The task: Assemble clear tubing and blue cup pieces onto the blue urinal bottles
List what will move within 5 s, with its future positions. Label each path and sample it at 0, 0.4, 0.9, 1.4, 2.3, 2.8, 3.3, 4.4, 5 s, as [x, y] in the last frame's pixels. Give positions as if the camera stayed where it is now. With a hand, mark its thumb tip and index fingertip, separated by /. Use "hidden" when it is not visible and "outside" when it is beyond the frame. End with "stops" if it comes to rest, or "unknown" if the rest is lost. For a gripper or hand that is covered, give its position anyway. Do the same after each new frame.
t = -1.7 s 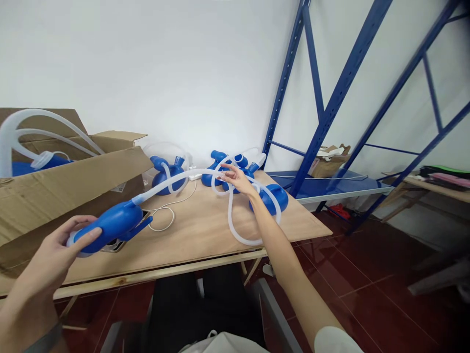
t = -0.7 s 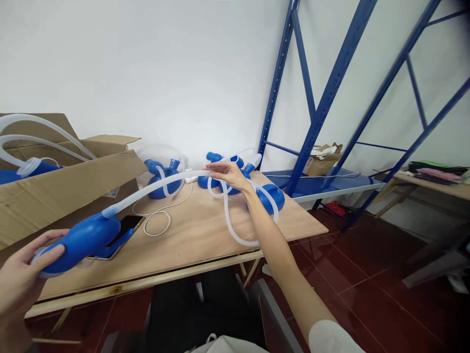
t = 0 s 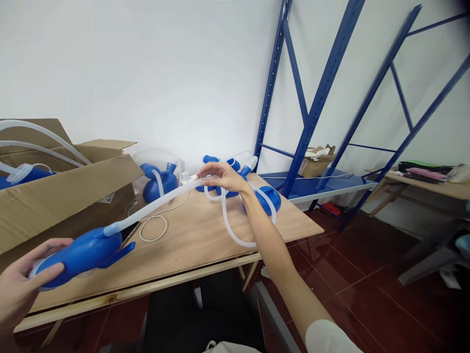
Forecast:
blue cup piece with handle: [82, 255] [111, 244] [146, 231] [165, 228] [168, 229] [165, 229] [167, 226] [204, 241] [204, 244]
clear corrugated tube: [192, 184] [210, 177] [207, 177] [209, 175] [208, 176] [208, 176] [208, 176] [213, 182] [218, 181]
right hand: [200, 185]/[197, 177] [167, 212]/[159, 211] [179, 207]/[172, 206] [186, 199]/[184, 203] [184, 198]/[185, 204] [179, 200]/[183, 206] [180, 199]/[184, 205] [196, 243]/[202, 212] [196, 250]/[199, 215]

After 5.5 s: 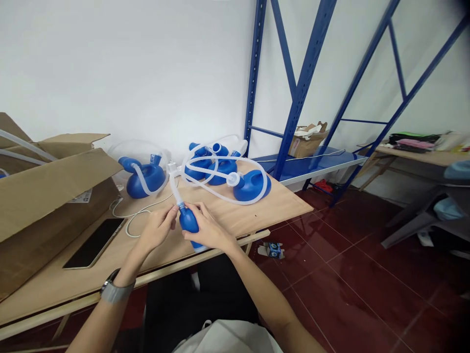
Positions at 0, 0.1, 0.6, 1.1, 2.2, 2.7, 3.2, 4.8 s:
blue cup piece with handle: [191, 227] [191, 225] [192, 223] [194, 222] [135, 226] hidden hidden [215, 192]
clear corrugated tube: [200, 169] [199, 168] [200, 168] [201, 168] [182, 176] hidden hidden [217, 159]
blue urinal bottle: [251, 186] [251, 186] [251, 186] [251, 186] [249, 186] [247, 183] [244, 188] [230, 203]
left hand: [178, 207]/[173, 222] [178, 207]/[174, 223] [181, 206]/[180, 220] [181, 207]/[182, 219] [142, 215]/[133, 212] unknown
right hand: [183, 234]/[181, 203] [185, 234]/[182, 204] [186, 231]/[187, 202] [186, 230]/[190, 201] [249, 184]/[261, 168] [254, 185]/[254, 170] [252, 179]/[254, 171] [235, 193]/[240, 189]

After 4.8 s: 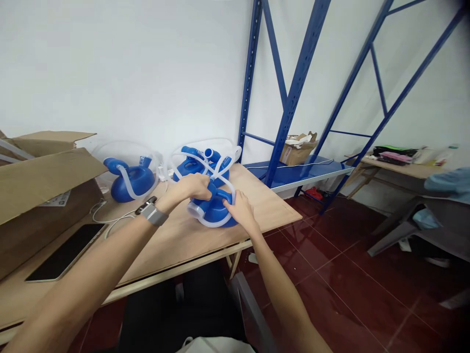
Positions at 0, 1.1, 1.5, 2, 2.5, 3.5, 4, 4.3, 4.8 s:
blue cup piece with handle: [203, 199] [256, 193] [276, 192] [239, 168] [241, 161] stops
clear corrugated tube: [206, 165] [244, 212] [300, 179] [232, 183] [233, 152] [248, 177] stops
blue urinal bottle: [219, 210] [252, 214] [271, 216] [238, 186] [241, 179] stops
blue urinal bottle: [185, 172] [185, 172] [185, 172] [185, 172] [185, 172] [184, 172] [168, 201] [180, 221] [192, 223]
blue cup piece with handle: [190, 152] [190, 152] [190, 152] [190, 152] [190, 152] [187, 153] [162, 170] [171, 186] [182, 189]
clear corrugated tube: hidden [192, 188] [192, 188] [192, 188] [192, 188] [192, 188] [208, 205] [224, 211] [230, 201]
translucent white cap with ring: hidden hidden hidden hidden hidden hidden [153, 172] [162, 194] [174, 198]
left hand: [206, 200]/[207, 190] [175, 238]/[181, 225] [167, 252]/[170, 241] [167, 254]/[171, 240] [167, 256]/[172, 241] [169, 256]/[170, 243] [162, 251]/[157, 231] [157, 215]/[128, 197] [175, 202]/[173, 184]
right hand: [225, 200]/[230, 196] [263, 205]/[273, 200] [279, 208]/[301, 202] [242, 185]/[251, 176] [230, 185]/[230, 173] [171, 177]/[176, 169] [167, 210]/[168, 200] [177, 218]/[185, 193] [188, 206]/[171, 183]

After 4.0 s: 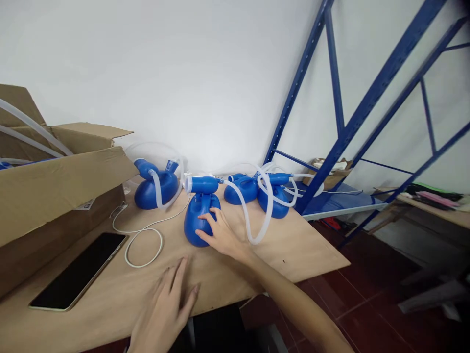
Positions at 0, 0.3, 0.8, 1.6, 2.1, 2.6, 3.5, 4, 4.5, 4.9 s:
blue urinal bottle: [201, 220] [220, 252] [237, 261] [237, 255] [238, 256] [245, 247] [234, 248] [242, 260] stops
blue cup piece with handle: [204, 184] [218, 208] [231, 215] [228, 209] [227, 210] [236, 207] [180, 225] [199, 251] [208, 250] [217, 259]
clear corrugated tube: [257, 238] [295, 262] [319, 258] [352, 287] [352, 287] [352, 287] [350, 281] [393, 335] [371, 323] [401, 343]
translucent white cap with ring: [187, 182] [199, 212] [212, 219] [211, 208] [211, 209] [195, 228] [180, 246] hidden hidden hidden
left hand: [190, 284]/[186, 256] [197, 243]/[165, 212] [214, 225]/[214, 203] [196, 237]/[181, 217] [213, 220]/[212, 221] [200, 230]/[192, 239] [169, 212]/[158, 209] [182, 234]/[171, 225] [194, 231]/[178, 223] [198, 239]/[183, 227]
right hand: [199, 231]/[199, 217] [216, 247]/[225, 215] [227, 233]/[215, 202] [218, 225]/[218, 190] [214, 225]/[214, 196] [230, 217]/[226, 190] [216, 224]/[226, 195] [212, 214]/[203, 213] [218, 210]/[210, 213] [216, 211]/[208, 219]

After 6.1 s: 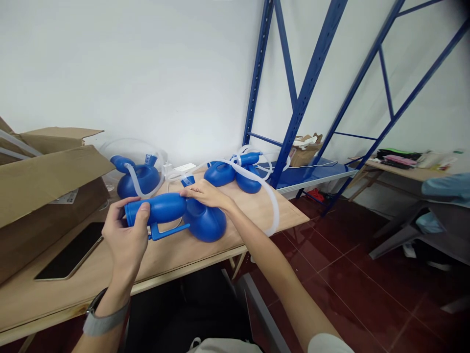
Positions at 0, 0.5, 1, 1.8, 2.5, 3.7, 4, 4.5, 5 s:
blue cup piece with handle: [157, 211] [155, 216] [156, 218] [158, 221] [167, 228] [177, 236] [173, 238] [177, 232] [138, 226]
clear corrugated tube: [273, 228] [279, 236] [277, 236] [255, 228] [256, 232] [225, 225] [234, 237] [247, 238] [272, 205]
left hand: [146, 203]/[139, 200] [144, 207]/[139, 205] [144, 210]/[138, 208] [159, 225]/[137, 218] [172, 230]/[152, 228] [168, 257]/[181, 263] [173, 256]/[173, 257] [171, 242]/[157, 239] [139, 223]/[127, 219]
right hand: [176, 192]/[185, 202] [183, 202]/[175, 198] [185, 202]/[178, 197] [204, 190]/[198, 212] [192, 193]/[202, 210] [203, 202]/[207, 213] [207, 195]/[198, 204] [217, 172]/[212, 182] [224, 172]/[219, 183]

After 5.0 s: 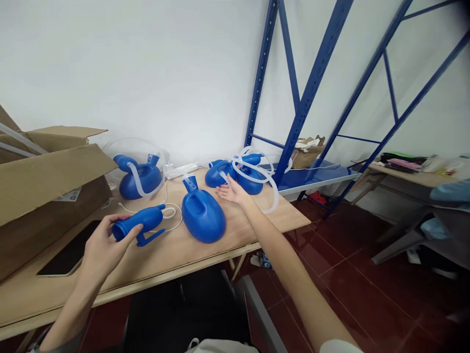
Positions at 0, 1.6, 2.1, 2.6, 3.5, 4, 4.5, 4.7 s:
left hand: [141, 221]/[129, 217] [193, 185]/[192, 190] [188, 177]/[191, 181] [176, 165]/[177, 170] [192, 185]/[179, 193] [187, 190]/[181, 196] [192, 189]/[179, 197] [190, 189]/[177, 197]
right hand: [226, 173]/[221, 183] [187, 204]/[187, 193] [188, 206]/[184, 191] [191, 210]/[180, 193] [188, 207]/[185, 193] [193, 215]/[179, 197] unknown

